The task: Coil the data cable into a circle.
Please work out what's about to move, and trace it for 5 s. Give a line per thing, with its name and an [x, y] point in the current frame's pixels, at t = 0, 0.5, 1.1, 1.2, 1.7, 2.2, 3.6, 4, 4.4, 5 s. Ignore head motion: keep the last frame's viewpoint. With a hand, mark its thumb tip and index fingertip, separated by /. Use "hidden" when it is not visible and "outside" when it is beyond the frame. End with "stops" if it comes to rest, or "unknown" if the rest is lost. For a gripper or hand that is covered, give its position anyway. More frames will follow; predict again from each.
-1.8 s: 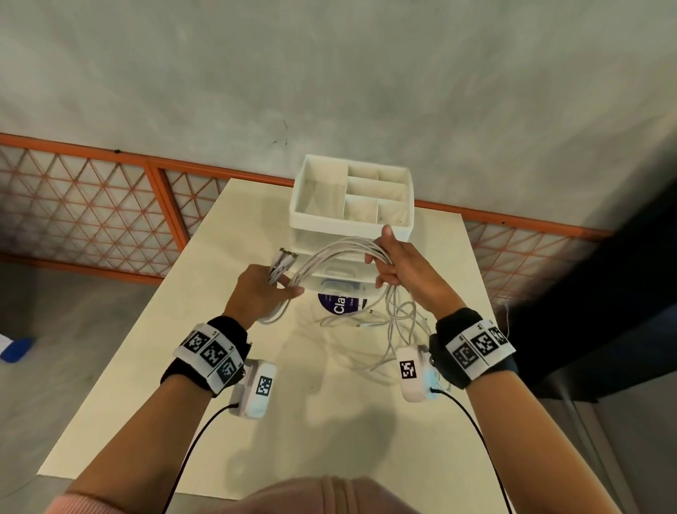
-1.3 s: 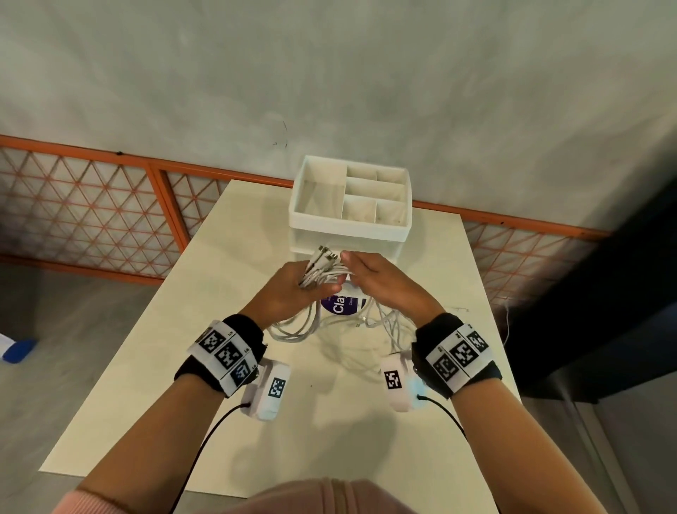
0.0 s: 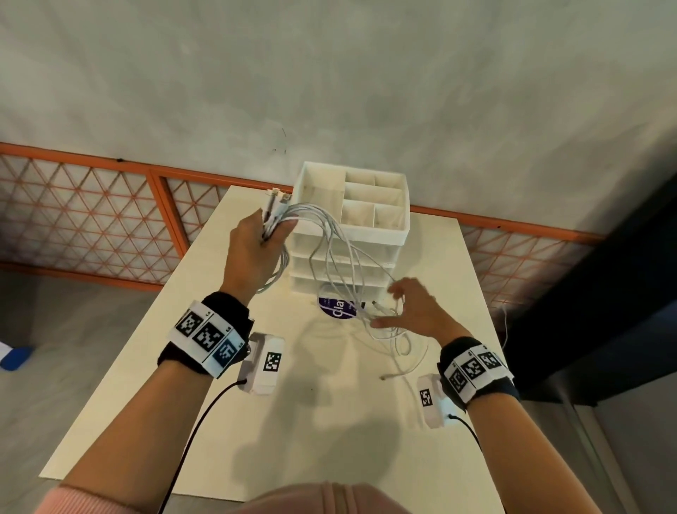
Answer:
bundle of white data cables: [330, 235] [340, 232] [321, 240] [321, 244] [357, 279] [356, 254] [334, 303] [349, 268] [332, 273] [306, 265]
left hand: [292, 216]/[279, 235] [306, 226]/[305, 228] [256, 226]/[249, 238] [265, 252]/[243, 251] [352, 292]/[346, 299] [323, 247]/[313, 257] [321, 245]/[324, 290] [307, 223]/[304, 259] [343, 252]/[339, 266] [293, 231]/[304, 255]
right hand: [371, 325]/[387, 295] [366, 250]/[343, 253] [375, 290]/[395, 306] [386, 269]/[392, 299] [367, 259]/[360, 290] [401, 291]/[425, 305] [327, 244]/[340, 275] [359, 261]/[359, 287] [332, 249]/[319, 267] [308, 271]/[318, 285]

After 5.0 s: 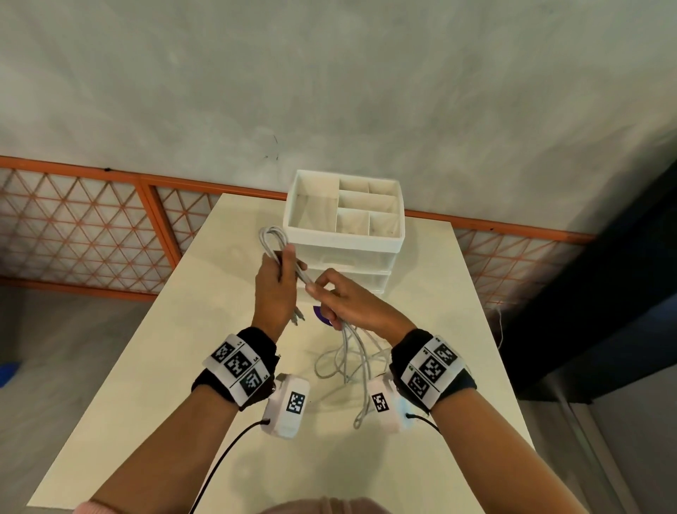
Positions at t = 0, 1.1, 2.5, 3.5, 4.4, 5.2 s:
bundle of white data cables: [303, 278] [298, 301] [343, 282] [356, 266] [338, 277] [310, 254]
left hand: [289, 243]/[300, 267] [279, 222]/[280, 253] [343, 257]/[349, 285] [350, 268]/[343, 294] [360, 271]/[361, 289] [322, 237]/[327, 260]
right hand: [305, 284]/[315, 297] [352, 275]/[340, 281] [348, 251]/[354, 277] [383, 243]/[388, 284] [350, 241]/[354, 250] [334, 272]/[332, 283]

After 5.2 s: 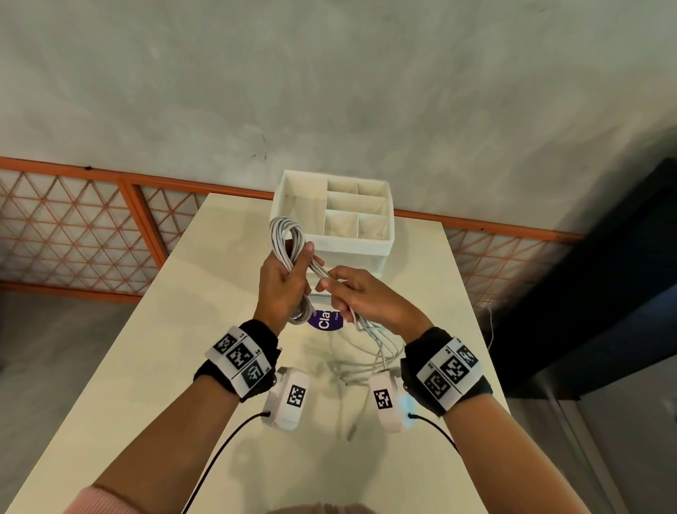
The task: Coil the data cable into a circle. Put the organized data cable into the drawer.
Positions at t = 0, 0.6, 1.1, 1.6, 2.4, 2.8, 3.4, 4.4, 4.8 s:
bundle of white data cables: [296, 260] [283, 263] [279, 262] [274, 266] [264, 248] [285, 250] [272, 254] [322, 272] [325, 279]
left hand: [309, 242]/[315, 265] [283, 233]/[297, 255] [305, 246]/[294, 255] [274, 240]/[264, 243] [259, 221]/[241, 217] [287, 222]/[279, 223] [280, 227]/[271, 231] [340, 262]/[345, 270] [353, 256]/[357, 288]
right hand: [321, 278]/[319, 289] [300, 287]/[283, 261] [299, 298]/[288, 266] [306, 295]/[294, 291] [348, 353]/[332, 349] [307, 312]/[320, 327] [313, 326]/[328, 350] [330, 298]/[344, 295] [329, 302]/[363, 241]

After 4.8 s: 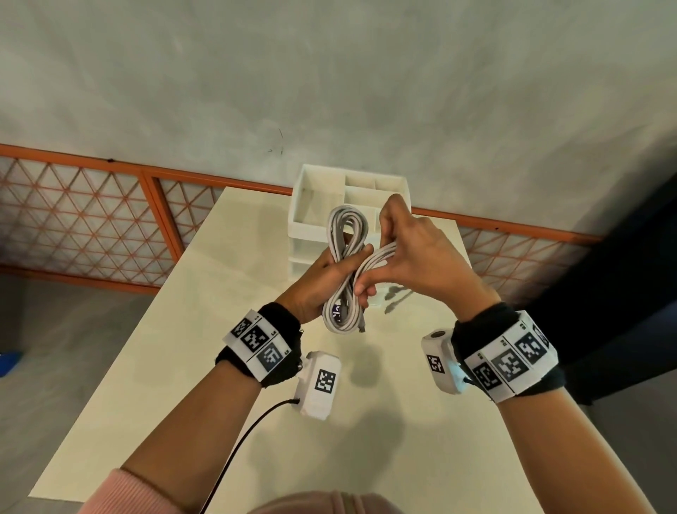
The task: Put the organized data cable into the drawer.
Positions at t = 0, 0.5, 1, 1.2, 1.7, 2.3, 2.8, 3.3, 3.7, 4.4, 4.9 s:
bundle of white data cables: [346, 269] [335, 279] [358, 299] [357, 303] [340, 300] [335, 284] [337, 292] [334, 293] [333, 280] [345, 287] [347, 287]
left hand: [374, 248]/[377, 279] [362, 255]/[352, 282] [368, 261]/[372, 310] [351, 250]/[377, 317] [368, 291]/[355, 311] [354, 255]/[354, 291] [355, 263]/[372, 277] [343, 258]/[367, 268] [341, 247]/[360, 264] [370, 279]/[366, 284] [363, 259]/[368, 257]
right hand: [350, 292]/[385, 233] [377, 265]/[404, 284] [356, 237]/[386, 258] [358, 241]/[376, 243] [364, 241]/[380, 260] [353, 262]/[343, 264] [350, 278]/[350, 279] [350, 279]/[342, 265] [333, 263]/[345, 257] [326, 315]/[316, 295] [330, 309]/[340, 309]

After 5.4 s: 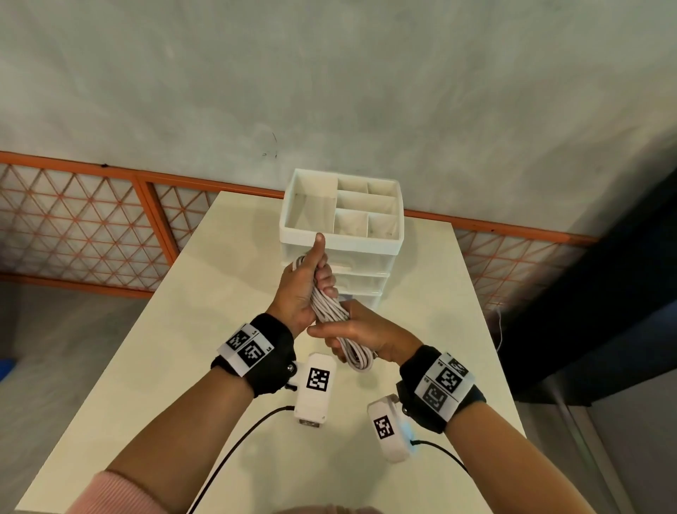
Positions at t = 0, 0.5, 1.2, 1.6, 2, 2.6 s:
bundle of white data cables: [334, 316] [336, 328] [353, 324] [376, 320] [370, 301] [347, 301]
clear plastic drawer with purple label: [349, 299] [349, 299] [349, 299] [349, 299] [332, 302] [329, 305]
left hand: [321, 234]/[319, 264] [316, 244]/[312, 276] [334, 271]/[336, 284] [318, 265]/[330, 281] [319, 296]/[337, 310] [315, 311]/[328, 321]
right hand: [307, 332]/[320, 332] [319, 303]/[320, 334] [339, 299]/[340, 332] [366, 299]/[363, 329] [359, 283]/[353, 299] [327, 282]/[337, 305]

